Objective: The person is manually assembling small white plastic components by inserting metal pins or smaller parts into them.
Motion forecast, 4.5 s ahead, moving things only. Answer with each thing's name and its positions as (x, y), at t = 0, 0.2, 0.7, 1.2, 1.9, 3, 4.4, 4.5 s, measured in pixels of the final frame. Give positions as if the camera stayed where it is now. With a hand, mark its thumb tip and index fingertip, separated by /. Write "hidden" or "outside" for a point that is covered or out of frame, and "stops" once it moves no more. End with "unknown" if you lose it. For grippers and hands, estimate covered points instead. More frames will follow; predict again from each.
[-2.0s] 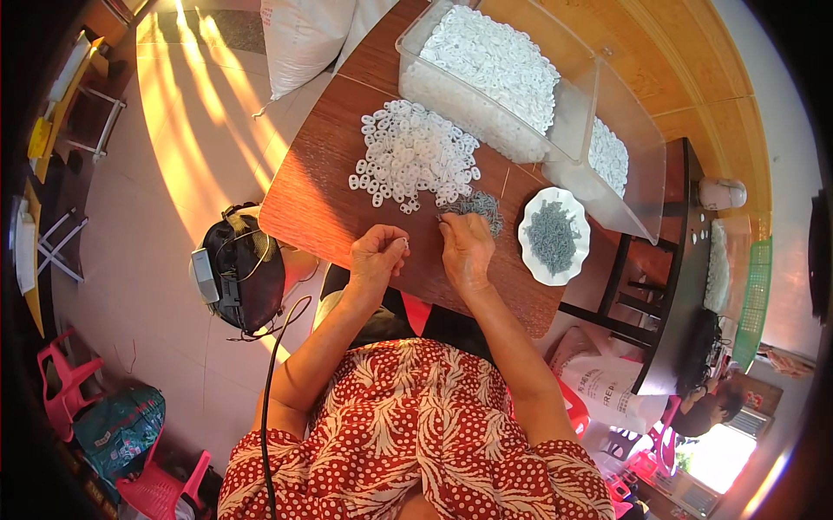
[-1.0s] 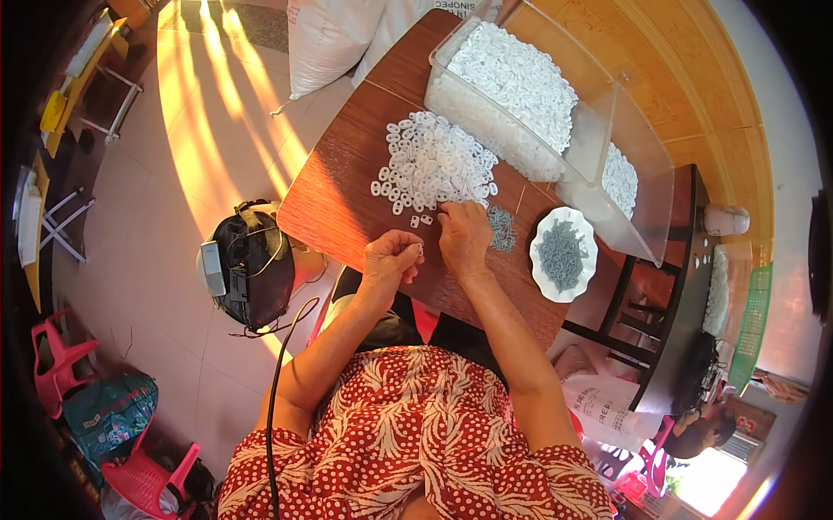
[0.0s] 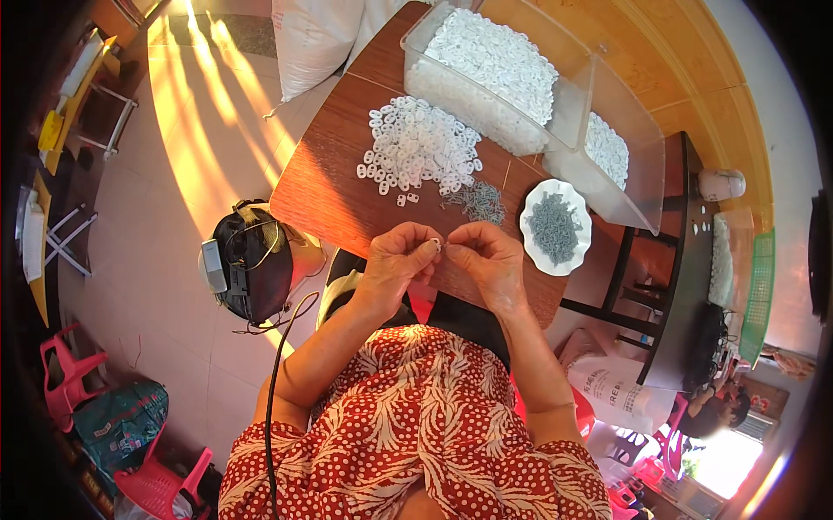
white oval plastic piece: (436, 243) (441, 246) (442, 250) (439, 246) (433, 244) (392, 230) (426, 230) (426, 231)
white oval plastic piece: (413, 198) (413, 198) (413, 198) (413, 198) (413, 198) (411, 197) (440, 229) (439, 230)
small grey pin: (444, 244) (449, 247) (447, 250) (443, 247) (438, 247) (399, 229) hidden hidden
left hand: (436, 241)/(438, 242) (441, 245)/(443, 246) (440, 247)/(441, 245) (438, 246)/(441, 244) (432, 244)/(435, 243) (389, 228)/(392, 228) (422, 228)/(427, 229) (422, 229)/(428, 229)
right hand: (452, 247)/(453, 240) (456, 249)/(459, 242) (451, 253)/(456, 247) (450, 249)/(450, 242) (448, 250)/(445, 245) (417, 203)/(421, 197) (443, 229)/(440, 217) (442, 230)/(440, 218)

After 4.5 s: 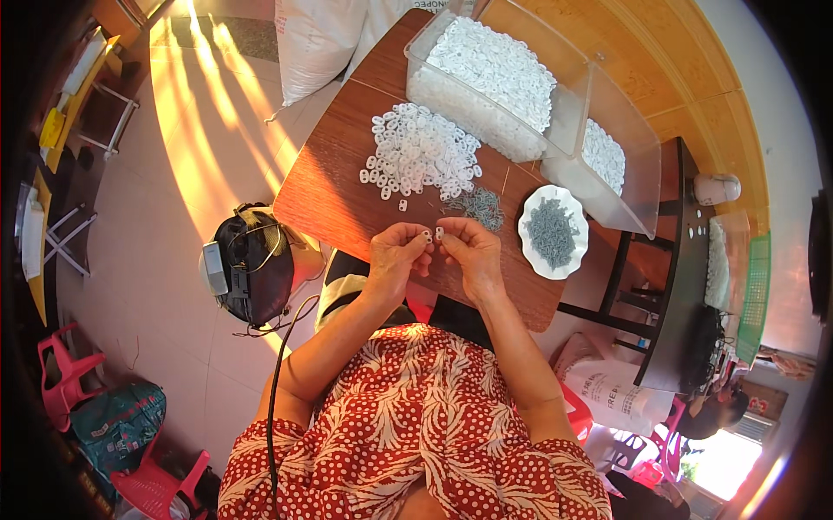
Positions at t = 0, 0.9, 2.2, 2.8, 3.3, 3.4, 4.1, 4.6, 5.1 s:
white oval plastic piece: (427, 235) (408, 232) (445, 247) (440, 247) (432, 246) (431, 244) (423, 244) (392, 230) (392, 224)
white oval plastic piece: (440, 234) (433, 218) stops
small grey pin: hidden hidden (452, 249) (445, 247) (436, 245) (435, 243) (425, 241) (398, 229) (397, 222)
left hand: (424, 233)/(429, 233) (409, 230)/(409, 232) (447, 247)/(449, 248) (440, 247)/(443, 248) (431, 245)/(436, 243) (428, 244)/(432, 243) (421, 243)/(426, 243) (388, 227)/(393, 228) (387, 220)/(392, 220)
right hand: (443, 235)/(441, 223) (441, 199)/(442, 195) (457, 254)/(461, 242) (449, 252)/(451, 243) (442, 246)/(441, 245) (441, 245)/(439, 243) (429, 242)/(427, 246) (413, 188)/(420, 179) (415, 191)/(417, 189)

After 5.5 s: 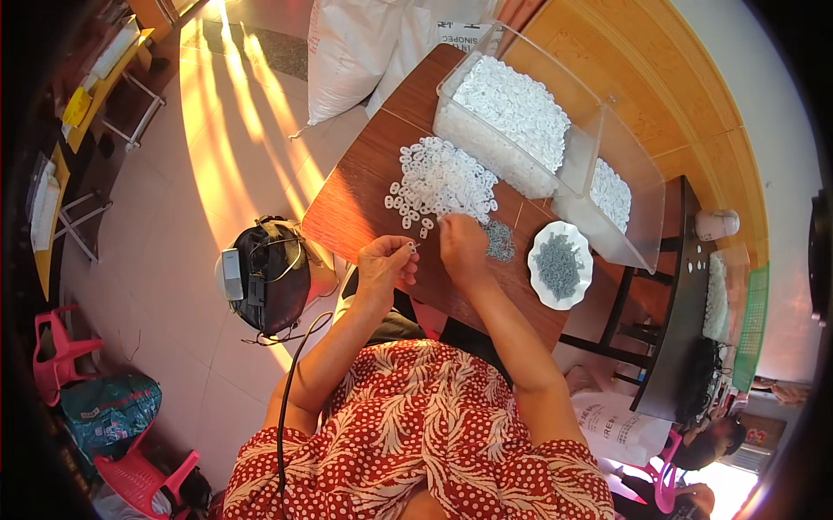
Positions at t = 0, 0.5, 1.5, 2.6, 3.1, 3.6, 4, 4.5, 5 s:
white oval plastic piece: (413, 248) (456, 251) (464, 266) (459, 268) (459, 268) (463, 268) (461, 275) (464, 276) (473, 285)
white oval plastic cap: hidden (467, 256) (478, 262) (472, 267) (468, 265) (467, 266) (463, 272) (464, 275) (474, 283)
left hand: (409, 244)/(414, 245) (450, 249)/(455, 248) (462, 264)/(464, 266) (458, 267)/(459, 270) (458, 268)/(459, 271) (461, 270)/(462, 271) (460, 273)/(464, 263) (457, 278)/(464, 264) (466, 282)/(473, 274)
right hand: (443, 227)/(446, 225) (472, 256)/(473, 247) (482, 264)/(482, 257) (477, 266)/(473, 260) (473, 265)/(469, 260) (472, 270)/(472, 261) (471, 276)/(470, 267) (462, 291)/(469, 269) (474, 292)/(483, 278)

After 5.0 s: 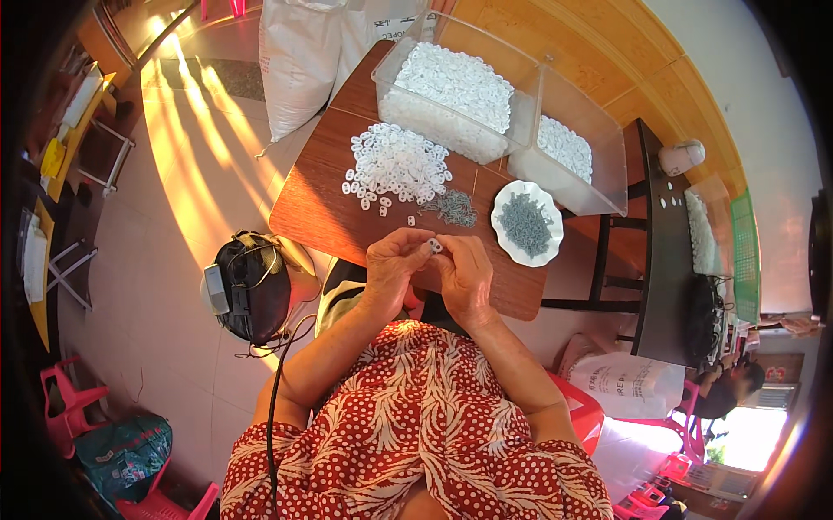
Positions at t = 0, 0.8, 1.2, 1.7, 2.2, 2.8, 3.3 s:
white oval plastic piece: (435, 246) (429, 173) (417, 141) (570, 131) hidden hidden hidden
white oval plastic cap: (435, 244) (429, 172) (417, 140) (570, 130) hidden hidden hidden
red plastic stool: hidden hidden hidden hidden (317, 323) (337, 377) (326, 395)
left hand: (427, 244)/(433, 235) (420, 170)/(424, 167) (407, 137)/(413, 139) (366, 163)/(365, 152) (335, 357)/(335, 348) (367, 433)/(357, 421) (309, 413)/(303, 409)
right hand: (438, 254)/(443, 237) (431, 181)/(436, 163) (422, 150)/(424, 130) (573, 135)/(575, 127) (575, 157)/(572, 148) (529, 138)/(523, 134) (519, 127)/(510, 124)

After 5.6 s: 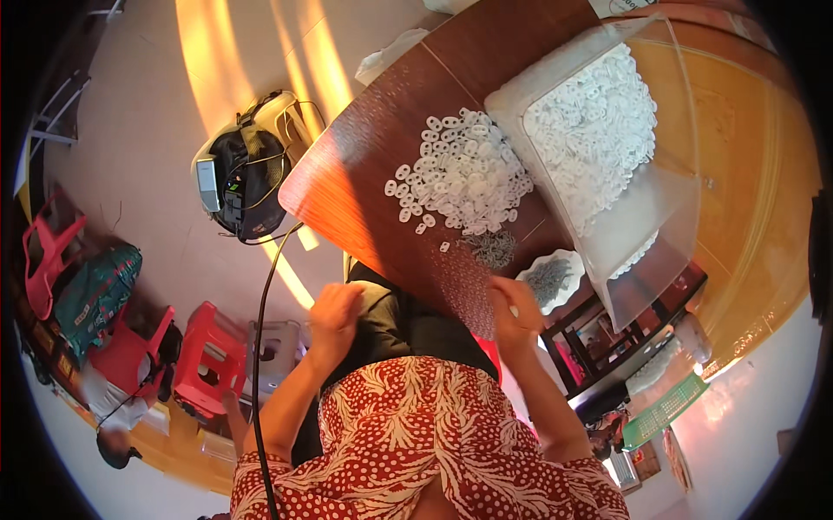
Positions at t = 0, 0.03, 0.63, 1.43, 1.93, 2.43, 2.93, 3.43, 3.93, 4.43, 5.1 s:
white oval plastic piece: (445, 246) (445, 246) (441, 258) (436, 275) (398, 262) (404, 255) (428, 256) (452, 252) (452, 249) (439, 238) (442, 248)
left hand: (357, 298)/(356, 289) (372, 290)/(372, 282) (440, 248)/(436, 246) (431, 274)/(431, 270) (401, 264)/(396, 252) (406, 258)/(404, 248) (427, 256)/(426, 252) (451, 252)/(451, 253) (453, 248)/(451, 247) (439, 242)/(438, 231) (445, 252)/(441, 248)
right hand: (502, 290)/(500, 281) (486, 288)/(484, 280) (467, 277)/(469, 269) (439, 277)/(437, 276) (451, 244)/(456, 243) (451, 254)/(456, 251) (464, 252)/(467, 246) (457, 251)/(464, 241) (456, 249)/(464, 239) (458, 254)/(469, 239) (450, 255)/(458, 242)

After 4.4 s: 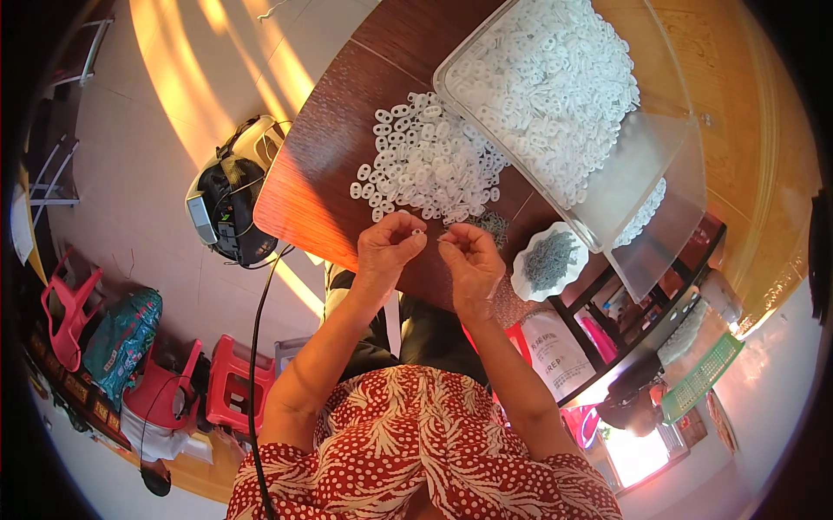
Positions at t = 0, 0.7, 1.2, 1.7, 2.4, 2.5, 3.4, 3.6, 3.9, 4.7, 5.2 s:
white oval plastic piece: (419, 233) (421, 243) (420, 241) (420, 238) (403, 248) (399, 247) (395, 244) (395, 243) (398, 242) (395, 243) (358, 236)
small grey pin: (439, 239) (427, 244) (427, 242) (425, 237) (411, 249) (409, 248) (401, 244) (401, 244) (405, 243) (403, 243) (366, 235)
left hand: (422, 237)/(420, 225) (426, 246)/(424, 242) (425, 244)/(423, 242) (420, 241)/(418, 238) (405, 249)/(406, 249) (402, 248)/(403, 247) (394, 246)/(396, 241) (393, 247)/(396, 242) (399, 247)/(401, 243) (398, 246)/(397, 244) (358, 238)/(361, 236)
right hand: (445, 245)/(454, 228) (435, 248)/(440, 233) (433, 248)/(439, 234) (429, 243)/(435, 230) (433, 247)/(436, 240) (441, 238)/(445, 230) (421, 241)/(417, 233) (420, 241)/(416, 231) (422, 240)/(419, 231) (424, 241)/(422, 232) (432, 254)/(430, 240)

